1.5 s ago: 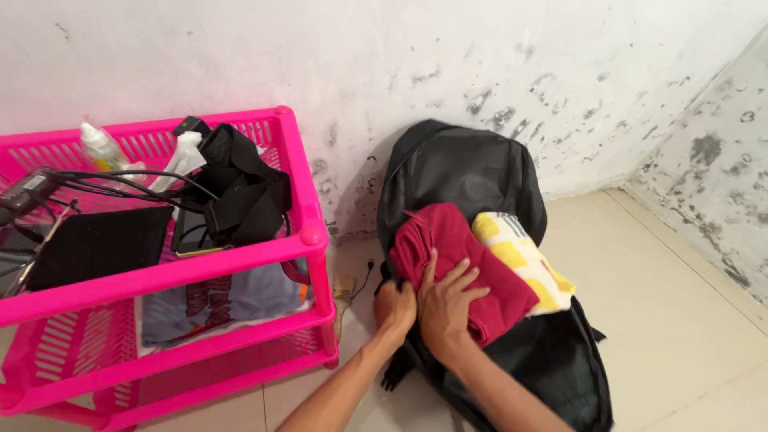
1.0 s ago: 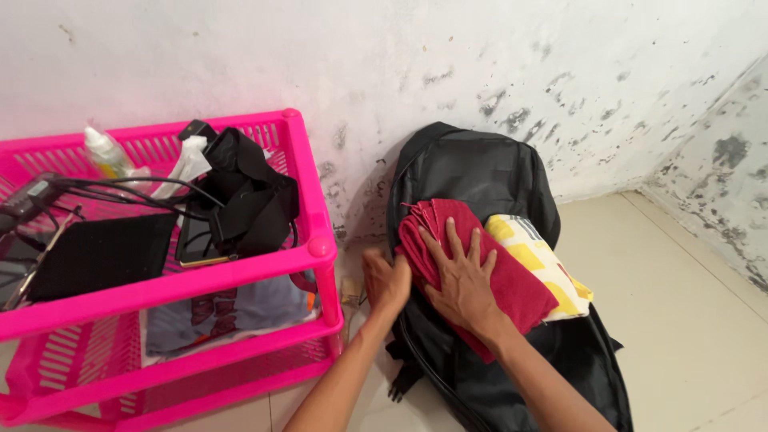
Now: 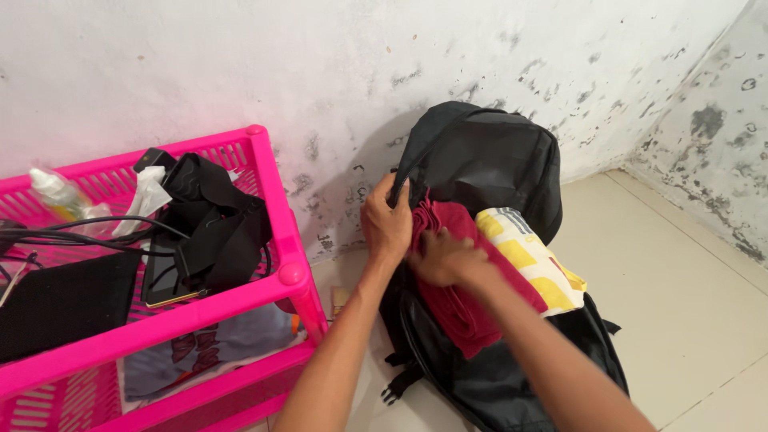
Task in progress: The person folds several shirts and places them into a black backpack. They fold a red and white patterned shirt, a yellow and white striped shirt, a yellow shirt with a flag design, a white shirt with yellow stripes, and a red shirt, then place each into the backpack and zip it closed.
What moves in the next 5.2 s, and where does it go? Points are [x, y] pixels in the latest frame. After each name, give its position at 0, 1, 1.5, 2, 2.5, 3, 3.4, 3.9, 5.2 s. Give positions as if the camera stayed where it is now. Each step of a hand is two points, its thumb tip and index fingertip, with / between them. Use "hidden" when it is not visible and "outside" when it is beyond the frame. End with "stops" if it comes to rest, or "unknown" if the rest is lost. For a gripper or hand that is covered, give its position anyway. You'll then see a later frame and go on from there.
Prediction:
black backpack: [498, 266] [499, 269] [496, 279] [501, 290] [501, 297] [512, 297] [526, 290] [520, 266] [522, 261]
folded red shirt: [474, 276] [467, 277] [463, 285] [462, 287] [505, 280] stops
left hand: [404, 178]/[403, 175] [409, 187]/[405, 185] [442, 374]/[433, 385] [478, 387]/[484, 407] [467, 354]/[471, 375] [488, 362]/[493, 387] [430, 193]/[398, 198] [402, 142]/[395, 148] [402, 132]/[396, 133]
right hand: [412, 252]/[429, 228] [403, 254]/[407, 236] [448, 272]/[452, 247] [443, 291]/[445, 264] [603, 309]/[642, 304] [633, 389]/[608, 398] [701, 334]/[699, 348] [762, 148]/outside [565, 166]/[586, 148]

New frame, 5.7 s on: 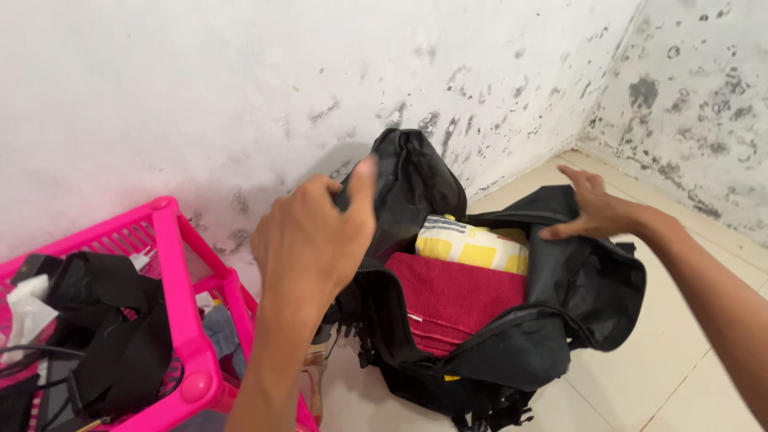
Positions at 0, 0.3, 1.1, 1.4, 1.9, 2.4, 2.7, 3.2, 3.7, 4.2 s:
black backpack: [474, 294] [471, 290] [511, 335] [478, 356] [476, 336] [483, 316] [462, 319] [465, 322] [466, 317] [490, 322]
left hand: [365, 172]/[338, 203] [430, 130]/[378, 145] [398, 146]/[428, 124] [467, 230]/[458, 195] [542, 292]/[491, 294] [531, 308]/[506, 294] [531, 306]/[508, 294] [537, 299]/[517, 282] [542, 295]/[520, 281] [471, 241]/[481, 231]
right hand: [553, 236]/[568, 173] [583, 256]/[591, 216] [562, 230]/[565, 227] [506, 247]/[506, 264] [507, 295]/[505, 318] [541, 209]/[534, 207] [501, 232]/[496, 226] [505, 242]/[499, 245] [510, 209]/[519, 219] [514, 205]/[522, 214]

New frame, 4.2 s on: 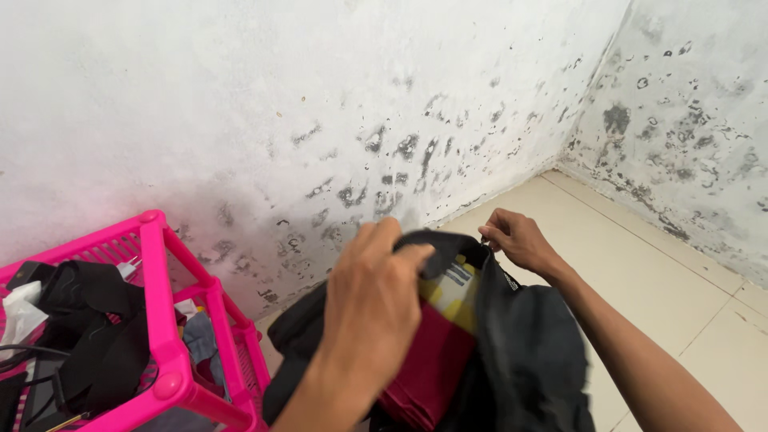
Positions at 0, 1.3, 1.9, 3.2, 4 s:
black backpack: [444, 342] [432, 356] [424, 364] [459, 356] [453, 318]
left hand: [415, 266]/[426, 257] [482, 243]/[457, 251] [464, 259]/[451, 260] [384, 254]/[374, 244] [354, 161]/[347, 160]
right hand: [483, 228]/[491, 238] [486, 251]/[491, 254] [481, 250]/[490, 254] [505, 220]/[515, 218] [600, 200]/[593, 188]

